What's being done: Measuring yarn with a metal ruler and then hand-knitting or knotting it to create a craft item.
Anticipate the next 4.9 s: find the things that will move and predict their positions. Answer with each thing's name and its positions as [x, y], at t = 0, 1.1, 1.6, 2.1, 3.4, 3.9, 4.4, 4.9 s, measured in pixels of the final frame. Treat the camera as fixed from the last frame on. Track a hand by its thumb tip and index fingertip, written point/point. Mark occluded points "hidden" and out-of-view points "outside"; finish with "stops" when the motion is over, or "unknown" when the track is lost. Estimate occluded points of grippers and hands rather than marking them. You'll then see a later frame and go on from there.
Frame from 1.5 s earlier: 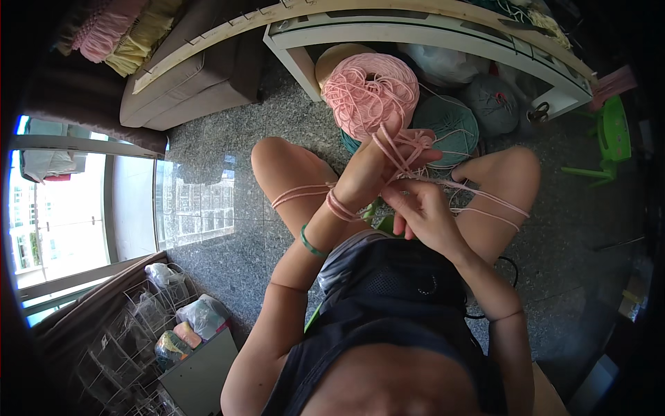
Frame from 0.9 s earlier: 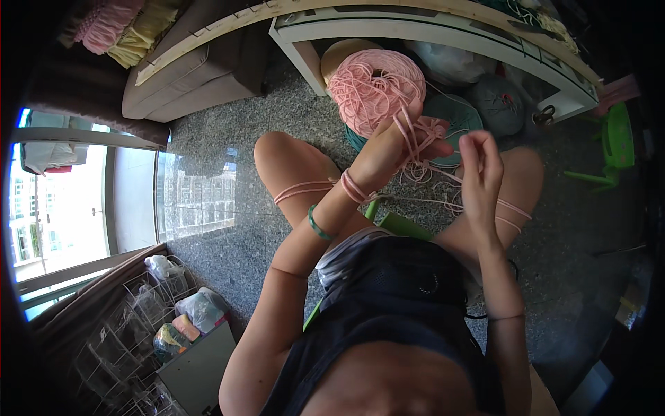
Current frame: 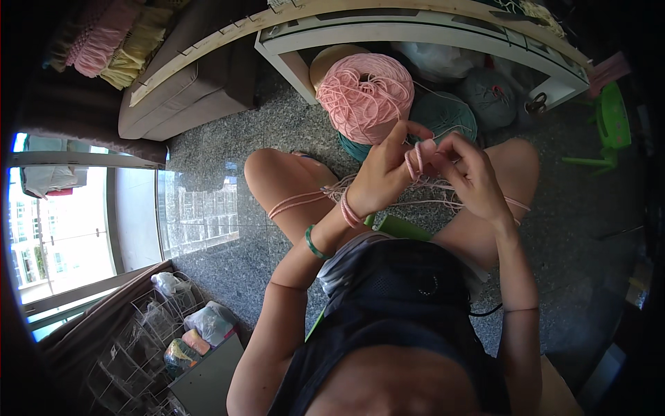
knotted bunch of pink yarn strands: [424, 156] [448, 160] [438, 169] [426, 164] [428, 180] [422, 174] [426, 190] [431, 185]
left hand: [430, 150]/[428, 140] [436, 174]/[439, 152] [432, 172]/[434, 155] [420, 164]/[418, 149] [418, 162]/[440, 184] [404, 153]/[426, 177] [423, 175]/[433, 194] [433, 182]/[443, 201]
right hand: [435, 159]/[443, 156] [456, 154]/[462, 160] [449, 156]/[453, 154] [429, 174]/[431, 163] [453, 124]/[451, 132] [431, 183]/[433, 175] [437, 180]/[440, 180] [445, 176]/[443, 183]

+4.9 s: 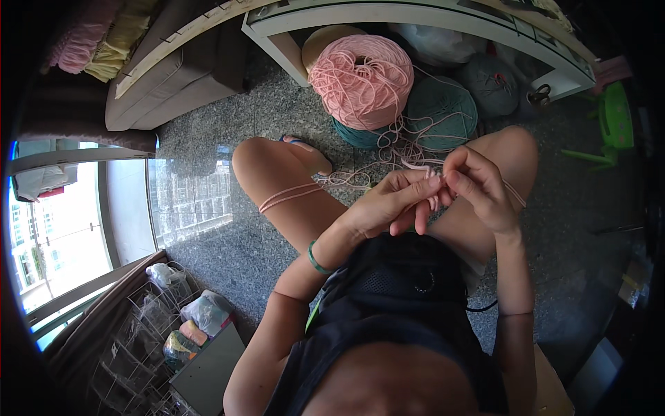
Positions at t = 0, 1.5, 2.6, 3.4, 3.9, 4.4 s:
knotted bunch of pink yarn strands: [433, 183] [388, 145] [406, 133] [389, 144] [362, 132] [397, 163]
left hand: [436, 180]/[445, 200] [385, 130]/[411, 146] [385, 116]/[420, 124] [364, 117]/[403, 128] [336, 114]/[376, 125] [378, 123]/[426, 159]
right hand: [449, 175]/[447, 181] [635, 257]/[634, 247] [402, 243]/[401, 237] unknown

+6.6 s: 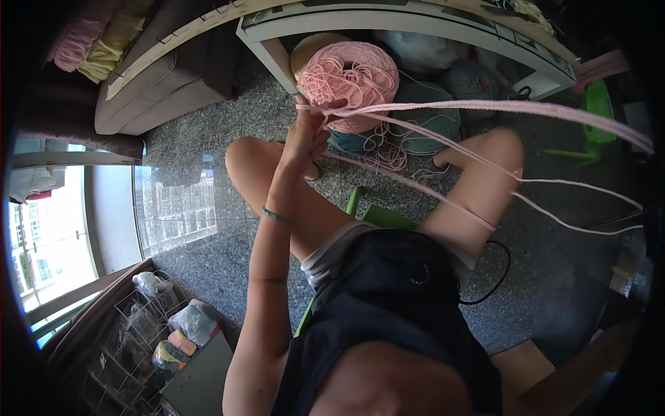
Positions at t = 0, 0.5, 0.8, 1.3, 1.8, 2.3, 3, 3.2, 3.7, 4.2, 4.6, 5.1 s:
knotted bunch of pink yarn strands: [325, 113] [416, 181] [414, 187] [427, 202] [433, 219] [427, 220] [427, 217] [425, 213] [434, 193] [425, 191] [429, 182] [421, 169]
left hand: [302, 97]/[344, 105] [401, 159]/[419, 182] [402, 164]/[423, 188] [420, 177]/[439, 220] [410, 198]/[451, 237] [406, 197]/[440, 235] [405, 201]/[446, 234] [412, 199]/[436, 231] [432, 196]/[442, 211] [418, 175]/[444, 191] [429, 178]/[446, 181] [419, 169]/[437, 170]

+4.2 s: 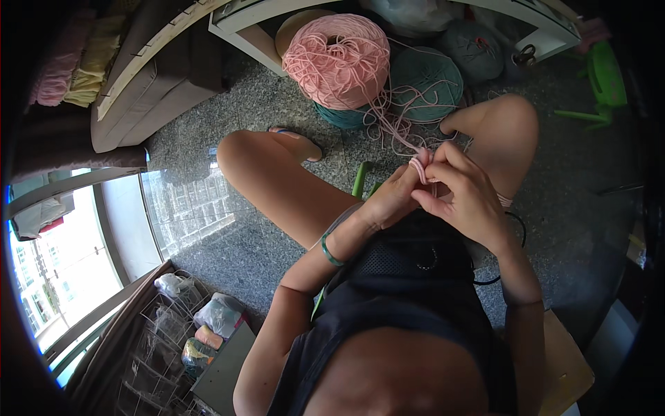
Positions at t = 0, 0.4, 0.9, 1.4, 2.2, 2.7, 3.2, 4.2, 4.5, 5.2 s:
knotted bunch of pink yarn strands: [426, 170] [429, 159] [420, 145] [412, 144] [382, 107] [374, 79] [390, 104] [423, 152] [427, 136] [435, 151]
left hand: [417, 152]/[448, 167] [430, 155]/[449, 156] [418, 145]/[438, 144] [410, 144]/[427, 144] [369, 99]/[387, 94] [365, 72]/[383, 64] [349, 86]/[390, 80] [405, 119]/[449, 143] [413, 116]/[447, 119] [448, 162]/[460, 153]
right hand: [424, 188]/[433, 181] [438, 171]/[441, 160] [435, 163]/[437, 152] [424, 164]/[428, 157] [611, 304]/[610, 288] unknown

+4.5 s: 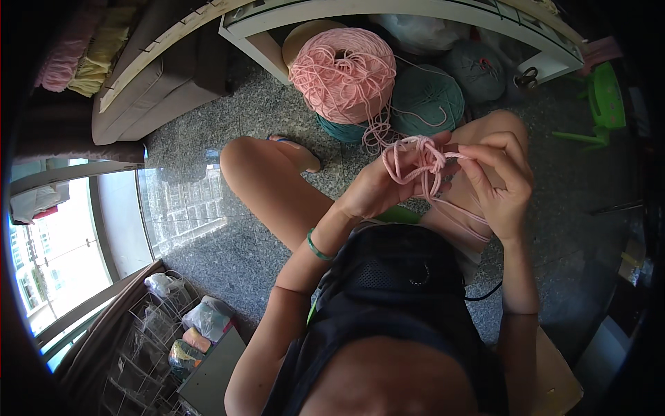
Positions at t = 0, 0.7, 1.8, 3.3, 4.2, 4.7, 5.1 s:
knotted bunch of pink yarn strands: [429, 159] [435, 174] [423, 195] [414, 174] [412, 169] [417, 172] [424, 166]
left hand: [417, 140]/[448, 142] [447, 186]/[459, 176] [445, 205]/[460, 190] [421, 147]/[443, 159] [424, 159]/[438, 166] [431, 163]/[439, 162] [434, 160]/[450, 153]
right hand: [464, 164]/[467, 152] [457, 155]/[457, 152] [404, 186]/[408, 182] [431, 182]/[422, 188] [472, 193]/[474, 195] [445, 182]/[442, 178] [463, 163]/[454, 178]

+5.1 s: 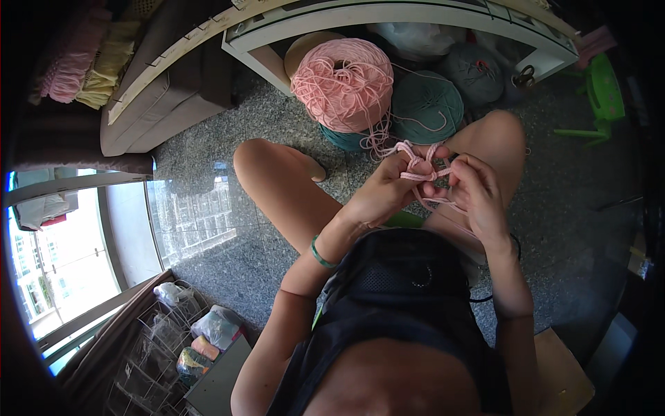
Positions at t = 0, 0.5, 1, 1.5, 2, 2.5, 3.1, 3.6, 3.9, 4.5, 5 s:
knotted bunch of pink yarn strands: [421, 168] [417, 162] [419, 163] [411, 164] [415, 171] [413, 174] [416, 165] [408, 158] [398, 151] [398, 152] [415, 174]
left hand: [430, 161]/[446, 154] [429, 157]/[433, 148] [424, 174]/[432, 160] [429, 171]/[433, 164] [409, 144]/[433, 160] [410, 148]/[433, 165] [410, 141]/[437, 170] [411, 144]/[426, 158] [404, 133]/[423, 139] [412, 149]/[425, 143] [412, 146]/[442, 168]
right hand: [459, 163]/[451, 179] [425, 172]/[430, 163] [425, 174]/[427, 168] [441, 177]/[444, 184] [439, 151]/[425, 170] [432, 135]/[432, 148] [438, 127]/[427, 130] [440, 172]/[430, 177] [452, 166]/[452, 166] [411, 215]/[416, 227] [445, 136]/[420, 145]

